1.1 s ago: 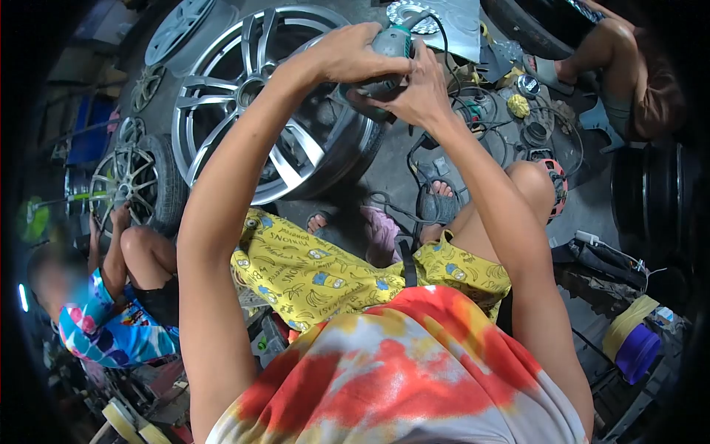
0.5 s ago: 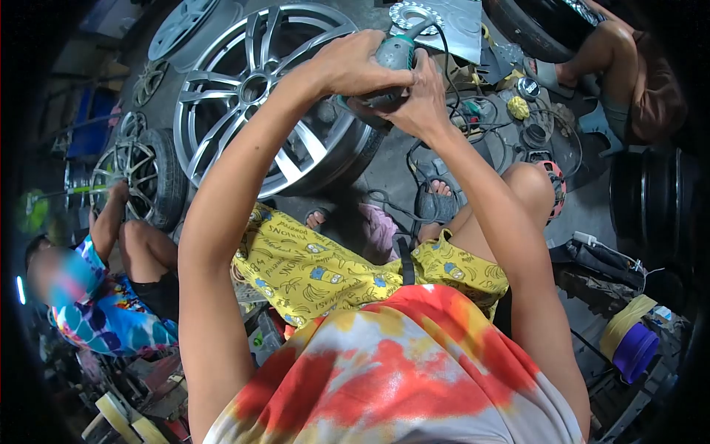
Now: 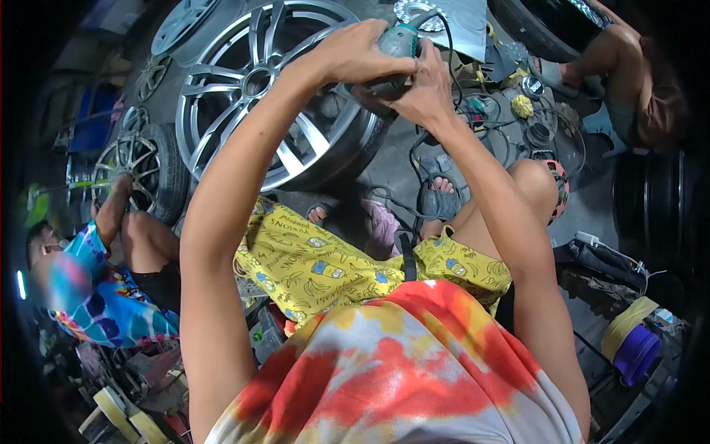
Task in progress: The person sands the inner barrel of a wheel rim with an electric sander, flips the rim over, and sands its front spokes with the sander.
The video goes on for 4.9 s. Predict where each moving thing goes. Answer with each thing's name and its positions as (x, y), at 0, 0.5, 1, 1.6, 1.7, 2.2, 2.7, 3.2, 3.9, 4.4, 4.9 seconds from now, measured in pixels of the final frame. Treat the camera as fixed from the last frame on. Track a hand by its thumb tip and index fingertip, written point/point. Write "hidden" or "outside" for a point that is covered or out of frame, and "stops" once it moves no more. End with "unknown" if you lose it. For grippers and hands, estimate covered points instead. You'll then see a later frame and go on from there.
gray and green electric sander: (390, 62) (389, 51) (384, 107) (403, 50) (402, 39) (395, 40) (396, 44) (396, 39) (391, 53) (395, 59) (417, 74)
left hand: (410, 67)/(381, 26) (411, 51)/(386, 21) (398, 125)/(374, 78) (435, 49)/(401, 23) (430, 33)/(394, 12) (423, 23)/(403, 16) (425, 29)/(399, 11) (422, 31)/(397, 8) (418, 55)/(392, 20) (414, 56)/(386, 21) (434, 80)/(407, 38)
right hand: (366, 91)/(395, 58) (363, 80)/(398, 50) (351, 138)/(389, 82) (378, 71)/(408, 27) (383, 56)/(399, 40) (382, 57)/(402, 14) (396, 55)/(412, 13) (393, 55)/(411, 24) (375, 74)/(398, 40) (369, 85)/(394, 55) (374, 93)/(393, 57)

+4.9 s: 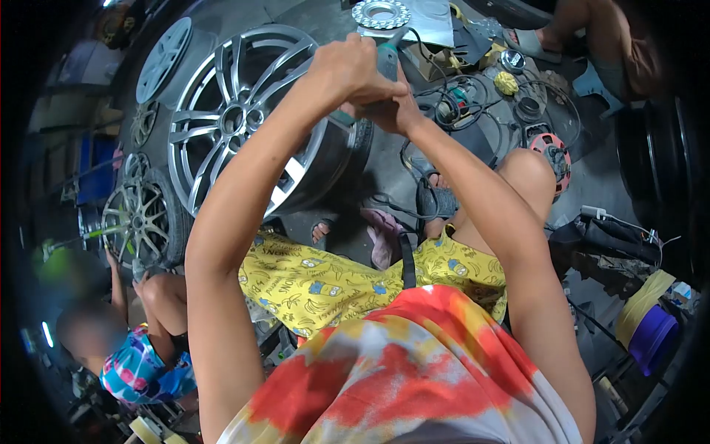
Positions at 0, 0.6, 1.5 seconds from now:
gray and green electric sander: (379, 80) (373, 93) (367, 103)
left hand: (396, 84)/(360, 46) (390, 114)/(352, 63) (371, 133)/(341, 88)
right hand: (342, 109)/(354, 67) (347, 128)/(370, 67) (365, 132)/(331, 51)

